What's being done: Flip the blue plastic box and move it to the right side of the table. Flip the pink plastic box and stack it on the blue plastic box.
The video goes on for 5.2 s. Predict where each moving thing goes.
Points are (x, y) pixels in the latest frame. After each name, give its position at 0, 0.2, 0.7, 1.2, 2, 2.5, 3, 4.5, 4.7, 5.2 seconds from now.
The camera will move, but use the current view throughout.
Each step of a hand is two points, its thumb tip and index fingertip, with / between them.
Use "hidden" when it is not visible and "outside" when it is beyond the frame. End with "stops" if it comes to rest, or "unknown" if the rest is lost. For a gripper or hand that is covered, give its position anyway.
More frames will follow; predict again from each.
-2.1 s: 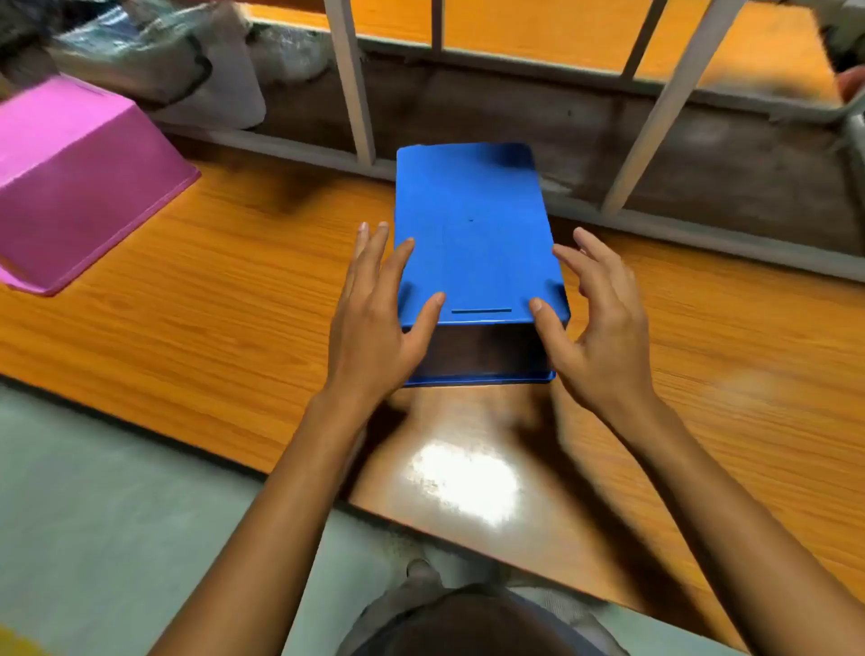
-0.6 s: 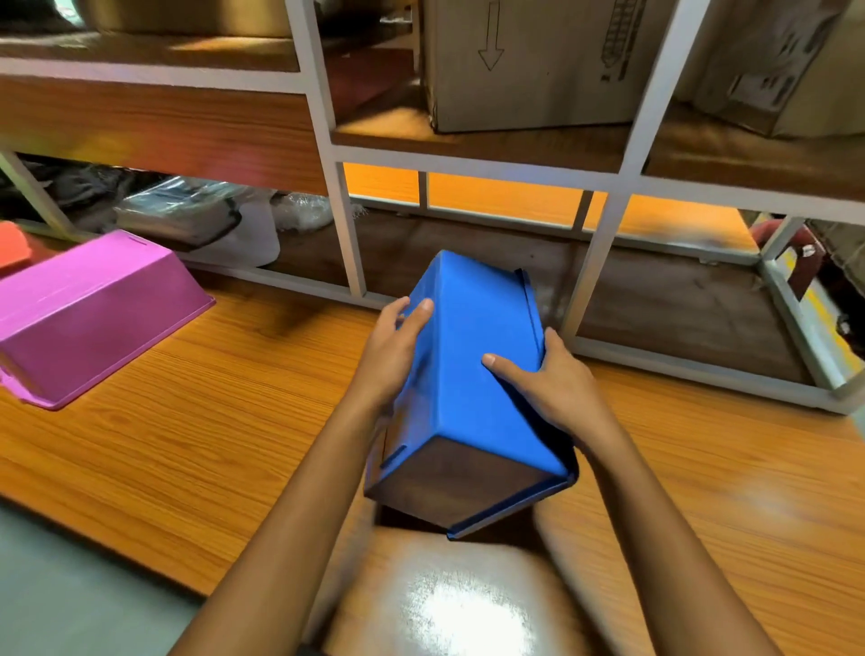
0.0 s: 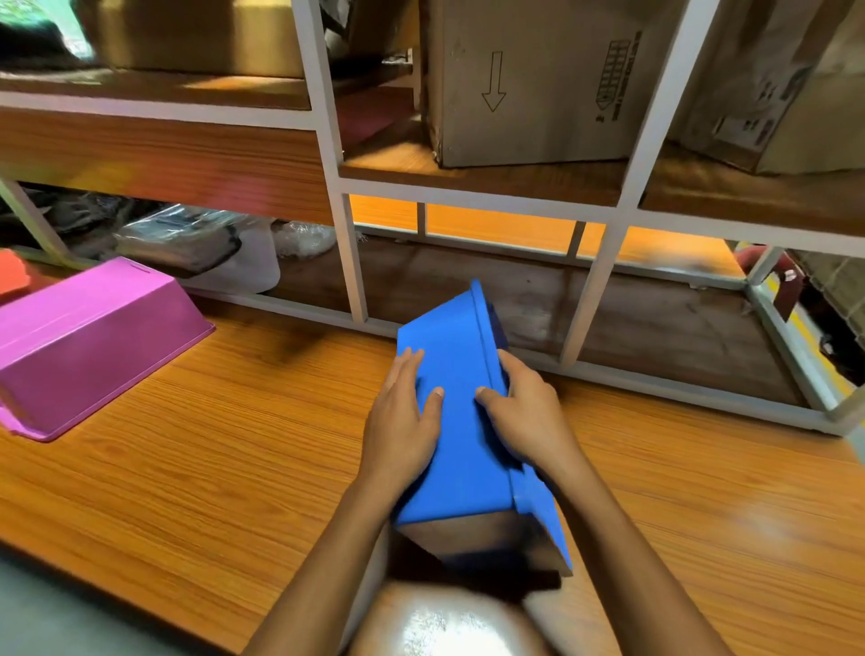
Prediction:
blue plastic box: (462, 426) (443, 426) (405, 446) (416, 448) (691, 556) (819, 543) (815, 506) (803, 474) (803, 474) hidden
left hand: (438, 387)/(419, 350) (423, 356)/(423, 378) (324, 425)/(346, 403) (333, 391)/(362, 413) (629, 520)/(652, 529) (788, 487)/(826, 519) (802, 452)/(853, 486) outside outside outside
right hand: (481, 388)/(474, 359) (428, 378)/(408, 379) (472, 444)/(458, 412) (482, 424)/(493, 464) outside outside outside outside outside outside

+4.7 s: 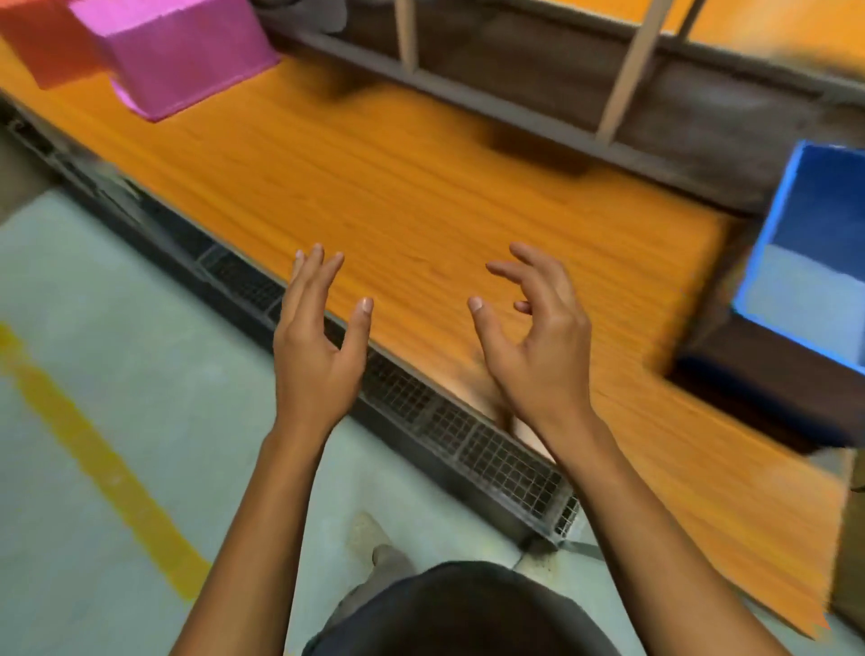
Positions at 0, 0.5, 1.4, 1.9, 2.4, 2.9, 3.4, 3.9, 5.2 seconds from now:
pink plastic box: (178, 47) (178, 47) (178, 47) (178, 47) (180, 39) (203, 40) (216, 32) (202, 26) (185, 38)
left hand: (365, 297)/(343, 253) (73, 252)/(48, 215) (14, 38)/outside outside outside outside outside/(199, 11) outside outside
right hand: (477, 297)/(486, 267) (137, 245)/(155, 221) (60, 36)/(72, 23) outside (159, 9)/(211, 9) outside outside outside (200, 34)/outside

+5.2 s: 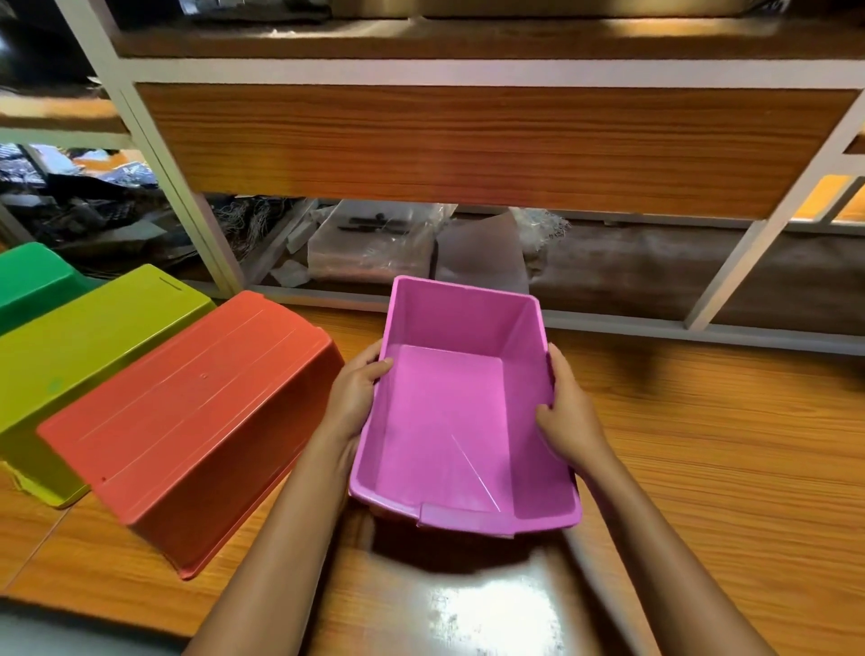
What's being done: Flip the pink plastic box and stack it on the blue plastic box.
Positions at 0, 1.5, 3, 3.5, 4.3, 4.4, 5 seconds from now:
pink plastic box: (462, 406) outside outside outside outside outside outside
left hand: (387, 368)/(404, 341) outside outside outside outside outside outside
right hand: (545, 410)/(542, 343) outside unknown

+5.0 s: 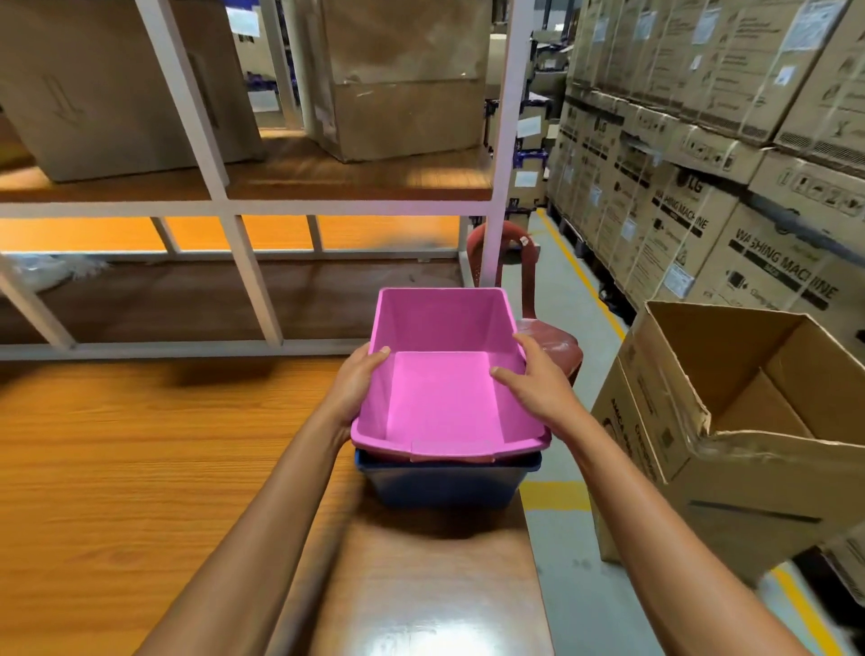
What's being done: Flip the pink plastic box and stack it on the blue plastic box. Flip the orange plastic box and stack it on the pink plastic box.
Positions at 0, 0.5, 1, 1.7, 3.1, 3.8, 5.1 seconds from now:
left hand: (390, 349)/(400, 348) (383, 323)/(359, 300) (372, 440)/(342, 394) outside outside outside outside
right hand: (486, 365)/(508, 333) (499, 344)/(533, 307) (456, 437)/(470, 389) outside outside outside outside

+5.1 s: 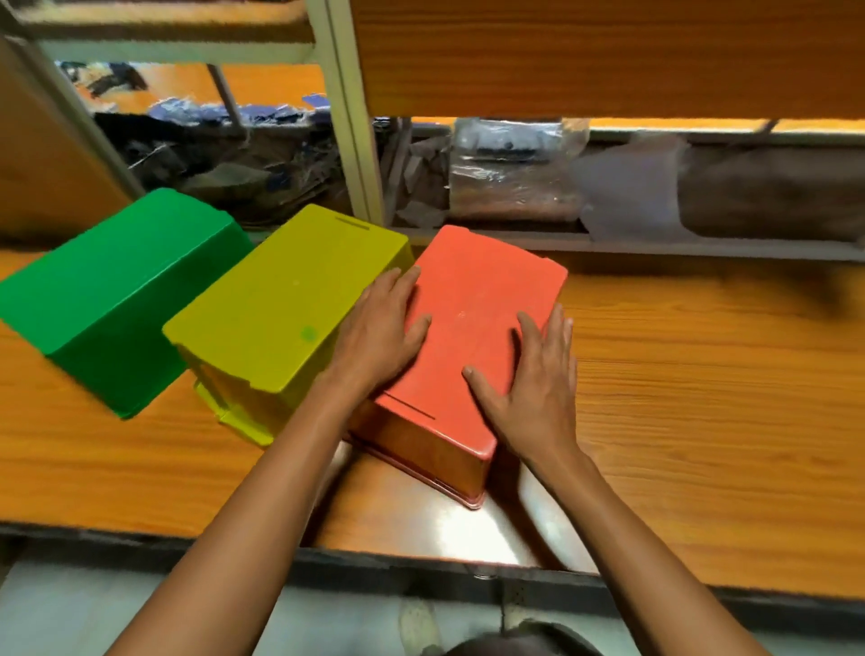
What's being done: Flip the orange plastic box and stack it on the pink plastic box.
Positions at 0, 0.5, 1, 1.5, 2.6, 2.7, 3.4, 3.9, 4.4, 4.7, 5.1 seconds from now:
orange plastic box: (459, 352) (492, 354) (582, 336) (578, 344) (516, 359) (521, 359) (548, 373) (788, 513) outside outside outside
left hand: (425, 319)/(410, 271) (464, 306)/(437, 271) (508, 313)/(499, 320) (522, 292)/(509, 263) (446, 343)/(461, 295) (447, 341)/(461, 294) (472, 338)/(487, 325) (714, 481)/(739, 448) outside outside outside
right hand: (467, 369)/(520, 316) (522, 336)/(556, 301) (613, 265)/(593, 244) (632, 293)/(613, 245) (590, 350)/(601, 284) (599, 347)/(609, 291) (611, 390)/(630, 400) outside outside outside outside

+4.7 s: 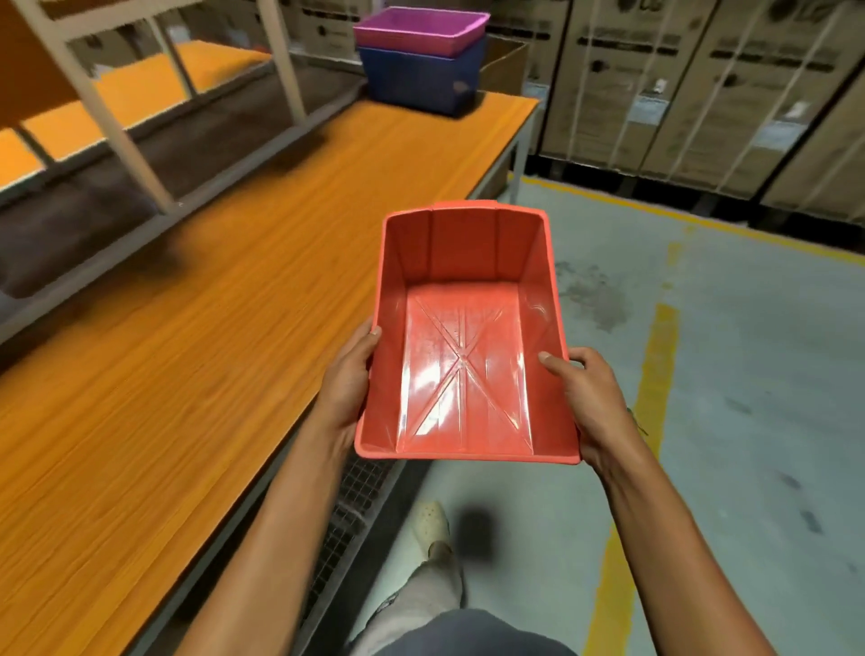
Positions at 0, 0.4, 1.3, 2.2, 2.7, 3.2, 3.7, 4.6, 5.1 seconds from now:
orange plastic box: (466, 338) (509, 243) (577, 93) outside outside outside outside stops
left hand: (385, 332)/(399, 314) (448, 234)/(458, 227) (528, 92)/(533, 89) outside outside outside outside outside (457, 7)/outside
right hand: (538, 355)/(545, 358) (561, 249)/(575, 259) (628, 119)/(628, 100) outside outside outside outside outside outside

